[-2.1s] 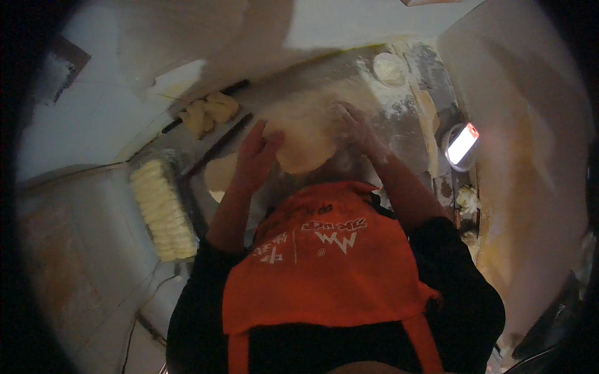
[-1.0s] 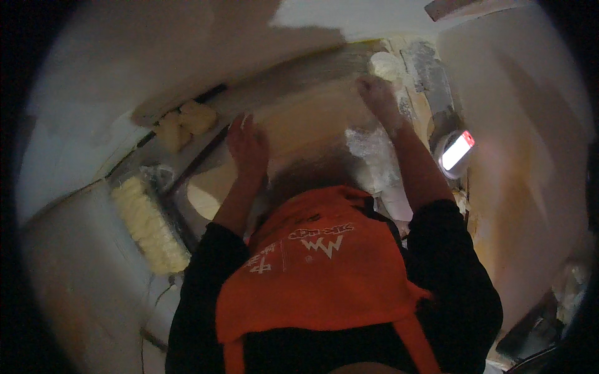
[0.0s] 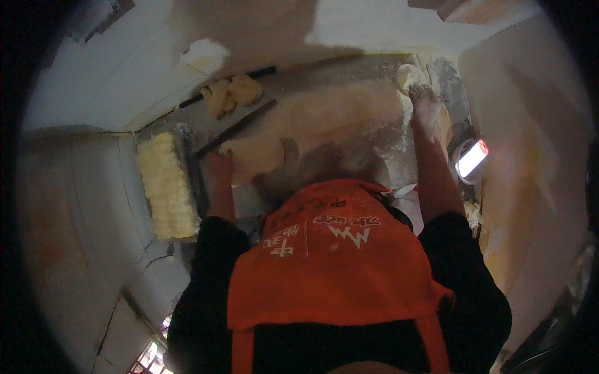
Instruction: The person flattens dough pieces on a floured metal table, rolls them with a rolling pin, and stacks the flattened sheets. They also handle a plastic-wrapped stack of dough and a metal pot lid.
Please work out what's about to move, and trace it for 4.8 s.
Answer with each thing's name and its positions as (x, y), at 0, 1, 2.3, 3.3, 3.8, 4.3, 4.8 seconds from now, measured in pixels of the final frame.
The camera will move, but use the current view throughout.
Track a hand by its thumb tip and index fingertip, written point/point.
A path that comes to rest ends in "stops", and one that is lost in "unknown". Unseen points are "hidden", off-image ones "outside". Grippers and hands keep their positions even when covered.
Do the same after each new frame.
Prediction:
flat oval dough sheet: (253, 156) (341, 110) (328, 118) stops
left hand: (231, 152)/(221, 152) (299, 123)/(294, 130) (250, 177)/(239, 170) (313, 283)/(305, 281) (309, 315)/(307, 314) (322, 332)/(321, 329) (325, 335)/(324, 333)
right hand: (407, 92)/(406, 87) (378, 93)/(383, 91) (355, 108)/(355, 92) (336, 68)/(331, 55) (367, 130)/(364, 116) (373, 216)/(373, 206) (342, 240)/(344, 232)

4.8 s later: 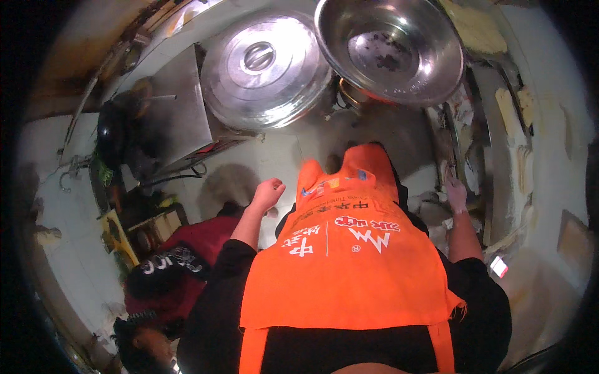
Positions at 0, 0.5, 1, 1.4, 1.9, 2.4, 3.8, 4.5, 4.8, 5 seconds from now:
large round metal pot lid: (262, 64) (262, 64) (259, 59) (210, 92) (189, 96) (189, 96) (195, 97) (236, 74) (261, 64) (262, 79)
left hand: (284, 186)/(280, 185) (253, 91)/(250, 90) (261, 64)/(256, 62) (205, 97)/(201, 95) outside outside (193, 97)/(188, 94) (232, 69)/(227, 68) (257, 62)/(258, 58) (264, 68)/(258, 64)
right hand: (447, 183)/(448, 183) (445, 181)/(446, 181) (438, 215)/(439, 214) (411, 239)/(410, 241) (415, 235)/(414, 237) (403, 256)/(402, 256) (449, 235)/(450, 235) (461, 218)/(461, 218) (461, 220)/(460, 219) (462, 222)/(459, 223)

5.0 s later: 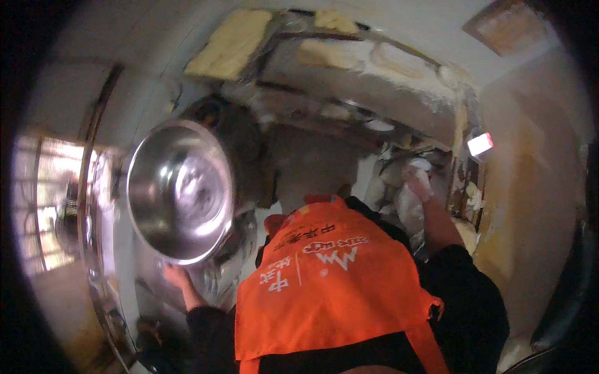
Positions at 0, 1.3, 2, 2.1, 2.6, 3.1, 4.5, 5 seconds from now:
flat oval dough sheet: (329, 52) (320, 65) (395, 60) (391, 66) (398, 72) (390, 79) hidden hidden
flat oval dough sheet: hidden hidden (356, 42) (356, 42) (356, 42) (356, 42) (393, 65) (386, 79)
left hand: (177, 261)/(173, 262) (296, 58)/(292, 55) (376, 43)/(368, 43) (375, 51)/(367, 52) (371, 51)/(361, 55) (318, 58)/(312, 54) (391, 32)/(386, 36) (335, 49)/(329, 50)
right hand: (405, 172)/(405, 173) (413, 83)/(412, 86) (409, 71)/(410, 70) (412, 76)/(411, 76) (433, 78)/(431, 78) (443, 83)/(442, 84) (418, 70)/(419, 73) (448, 86)/(450, 85)

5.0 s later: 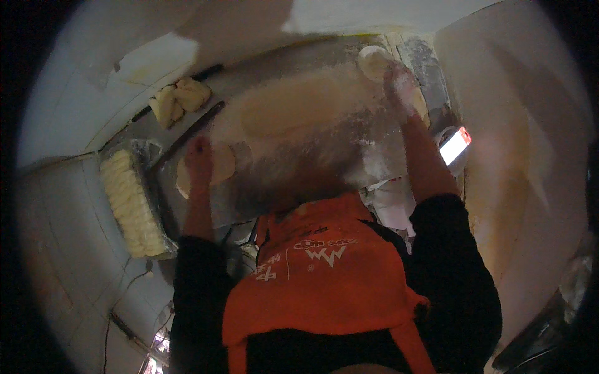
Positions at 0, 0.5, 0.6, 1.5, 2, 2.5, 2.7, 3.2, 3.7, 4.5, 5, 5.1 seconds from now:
flat oval dough sheet: (212, 166) (204, 170) (204, 168) (258, 137) (296, 104) (292, 107) (292, 107) hidden hidden hidden hidden hidden
flat oval dough sheet: hidden hidden hidden (194, 178) (194, 178) (198, 168) (198, 170) (258, 117) (294, 104) (287, 108) stops
small white bowl of flour: (375, 63) (375, 63) (375, 63) (375, 63) (375, 63) (375, 63) (375, 63) (375, 63) (375, 63) (375, 65) (334, 61) (334, 61)
left hand: (206, 141)/(203, 141) (184, 177)/(179, 181) (184, 174)/(178, 177) (218, 132)/(215, 120) (238, 120)/(228, 123) (179, 179)/(168, 181) (180, 178)/(172, 182) (200, 122)/(204, 116) (239, 112)/(236, 119) (244, 154)/(242, 151) (248, 157)/(246, 154) (244, 165)/(243, 163)
right hand: (381, 71)/(383, 64) (374, 68)/(372, 65) (376, 72)/(374, 69) (321, 114)/(313, 100) (337, 84)/(341, 80) (361, 65)/(363, 61) (344, 75)/(340, 69) (304, 92)/(304, 74) (350, 91)/(357, 90) (381, 62)/(386, 52) (363, 74)/(366, 58) (380, 67)/(388, 50)

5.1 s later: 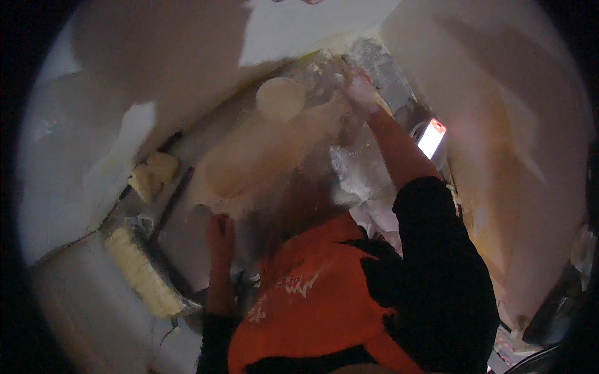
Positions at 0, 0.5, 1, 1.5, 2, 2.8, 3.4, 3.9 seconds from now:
left hand: (230, 221)/(228, 218) (243, 256)/(242, 255) (250, 245)/(247, 242) (278, 259)/(275, 253) (251, 288)/(248, 286) (278, 215)/(276, 212) (291, 232)/(288, 227) (306, 279)/(305, 278)
right hand: (333, 84)/(336, 64) (340, 51)/(349, 42) (349, 81)/(338, 79) (369, 186)/(370, 175) (371, 247)/(373, 232) (338, 177)/(340, 157) (337, 180)/(340, 160) (342, 230)/(349, 212)

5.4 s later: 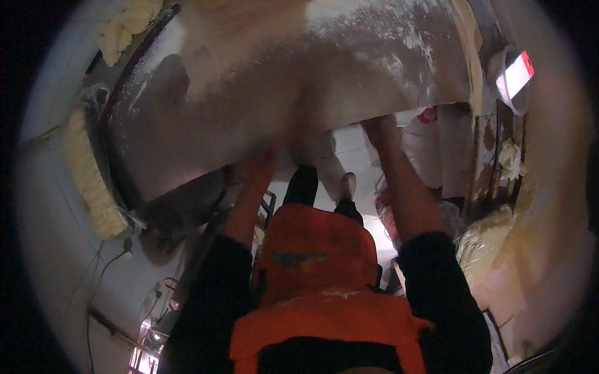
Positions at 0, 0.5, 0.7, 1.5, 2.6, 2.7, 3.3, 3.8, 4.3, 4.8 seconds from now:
rectangular metal tray: hidden (322, 170) (351, 187) (338, 258) (140, 149) (143, 146) (159, 157) stops
translucent plastic sheet: hidden (344, 162) (359, 172) (324, 181) (147, 130) (150, 128) (161, 116) (153, 133) (162, 113) (155, 98)
left hand: (263, 153)/(256, 144) (283, 193)/(270, 184) (305, 197)/(284, 183) (200, 230)/(194, 224) (130, 178)/(132, 174) (136, 179)/(138, 177) (169, 182)/(154, 169) (155, 215)/(141, 199) (127, 195)/(124, 188) (139, 165)/(129, 151)
right hand: (362, 113)/(365, 102) (386, 191)/(383, 185) (392, 205)/(389, 199) (450, 238)/(446, 219) (214, 127)/(217, 98) (203, 127)/(205, 85) (218, 74)/(215, 52) (221, 93)/(227, 67) (235, 56)/(236, 32) (216, 42)/(218, 36)

